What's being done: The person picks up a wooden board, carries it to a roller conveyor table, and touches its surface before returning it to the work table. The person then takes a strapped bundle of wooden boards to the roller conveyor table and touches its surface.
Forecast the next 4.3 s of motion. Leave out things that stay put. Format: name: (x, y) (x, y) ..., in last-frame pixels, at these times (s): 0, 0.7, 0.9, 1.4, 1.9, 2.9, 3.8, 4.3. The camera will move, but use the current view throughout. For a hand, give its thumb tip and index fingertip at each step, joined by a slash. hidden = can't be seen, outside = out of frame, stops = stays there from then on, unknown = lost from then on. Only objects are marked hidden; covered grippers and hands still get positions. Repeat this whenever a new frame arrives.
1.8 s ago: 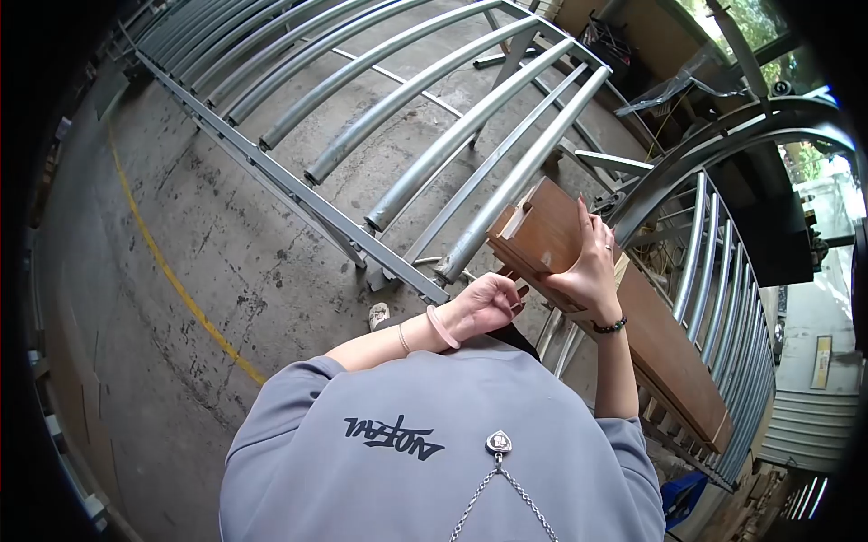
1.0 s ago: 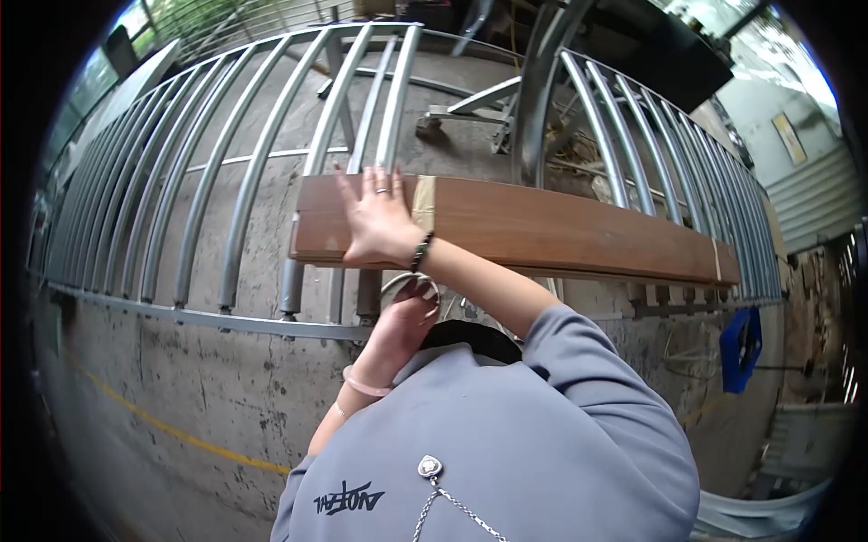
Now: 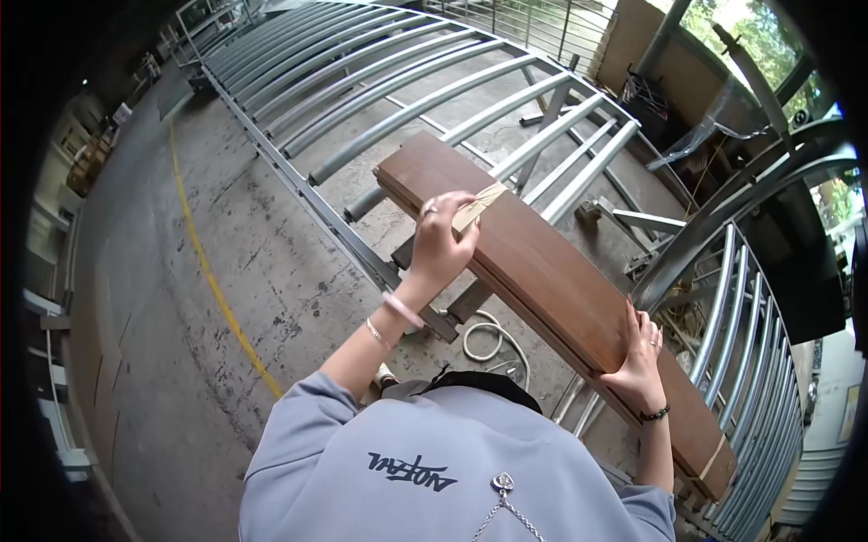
strapped bundle of brown wooden boards: (572, 298) (527, 261) (506, 240) (450, 199) (359, 124) (287, 83) (257, 65) (244, 60)
left hand: (473, 221)/(472, 199) (390, 105)/(369, 97) (375, 98)/(355, 91) (341, 79)/(327, 76) (303, 69)/(294, 66) (269, 52)/(264, 54) (249, 45)/(246, 46) (242, 43)/(240, 44)
right hand: (602, 377)/(631, 300) (547, 306)/(586, 287) (551, 256)/(580, 252) (484, 199)/(513, 193) (389, 132)/(410, 122) (314, 85)/(327, 76) (272, 63)/(280, 55) (259, 56)/(267, 51)

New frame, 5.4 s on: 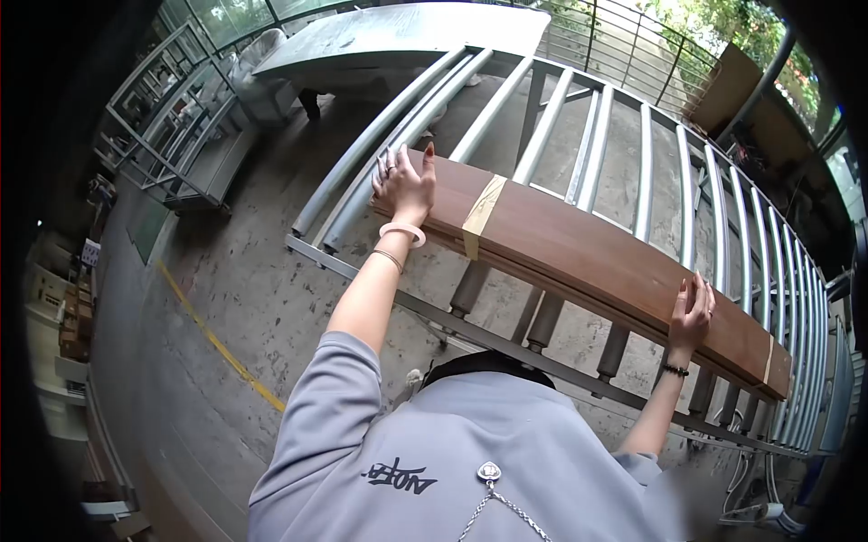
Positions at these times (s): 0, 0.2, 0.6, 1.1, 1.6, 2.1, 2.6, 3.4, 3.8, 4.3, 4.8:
strapped bundle of brown wooden boards: (624, 278) (600, 264) (533, 232) (495, 214) (554, 244) (650, 289) (696, 314) (760, 361) (777, 375) (789, 389) (803, 400)
right hand: (686, 289)/(697, 273) (663, 273)/(677, 258) (599, 239)/(617, 226) (550, 221)/(568, 208) (595, 242)/(610, 236) (668, 289)/(680, 288) (719, 320)/(725, 320) (777, 366)/(779, 366) (794, 380)/(797, 381) (806, 395)/(808, 396) (814, 405)/(817, 405)

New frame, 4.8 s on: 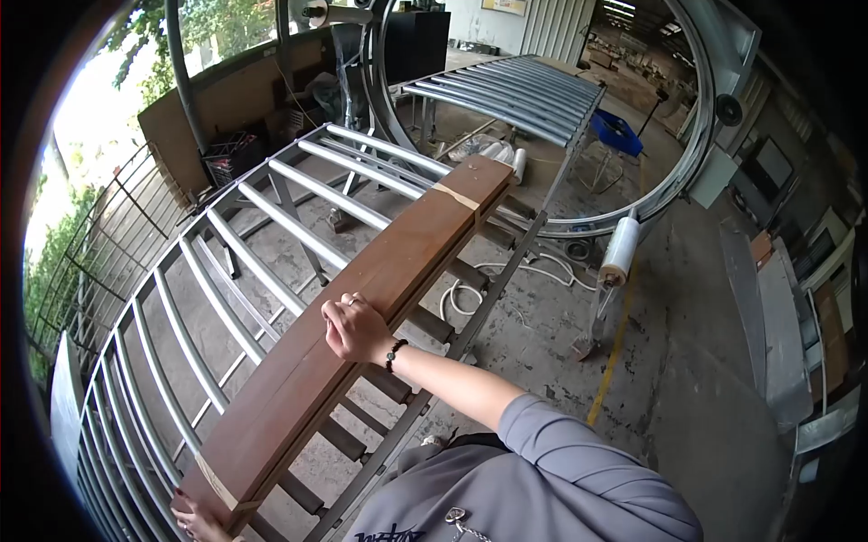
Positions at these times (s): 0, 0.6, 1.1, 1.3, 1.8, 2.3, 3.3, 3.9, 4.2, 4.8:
strapped bundle of brown wooden boards: (336, 332) (399, 255) (447, 216) (461, 200) (491, 169) (517, 151) (550, 113) (562, 101) (566, 97) (569, 96)
left hand: (179, 482)/(169, 502) (218, 426)/(196, 457) (274, 349)/(241, 389) (298, 315)/(262, 357) (354, 265)/(316, 304) (414, 210)/(382, 242) (499, 135)/(479, 153) (517, 117)/(499, 128) (533, 119)/(519, 116) (522, 102)/(511, 106)
right hand: (333, 324)/(334, 318) (409, 238)/(412, 231) (464, 190)/(466, 184) (480, 176)/(481, 170) (505, 154)/(504, 150) (525, 136)/(524, 131) (552, 110)/(550, 107) (562, 100)/(561, 98) (568, 98)/(567, 95) (568, 97)/(577, 102)

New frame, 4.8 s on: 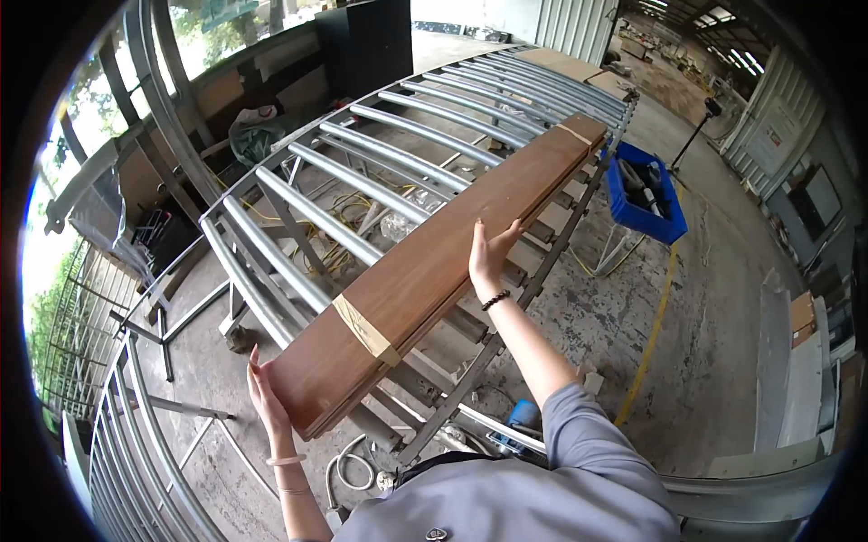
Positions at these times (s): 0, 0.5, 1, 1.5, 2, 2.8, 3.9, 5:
strapped bundle of brown wooden boards: (468, 234) (485, 208) (514, 182) (512, 179) (504, 184) (470, 217) (386, 315) (284, 450)
left hand: (251, 368)/(256, 350) (276, 335)/(289, 324) (342, 268)/(348, 269) (377, 241)/(373, 246) (374, 246)/(368, 251) (326, 295)/(315, 299) (228, 410)/(212, 405) (182, 492)/(166, 486)
right hand: (480, 219)/(519, 220) (490, 192)/(534, 193) (516, 159)/(556, 162) (533, 150)/(563, 154) (533, 150)/(560, 154) (509, 167)/(537, 158) (422, 249)/(448, 233) (318, 391)/(304, 365)

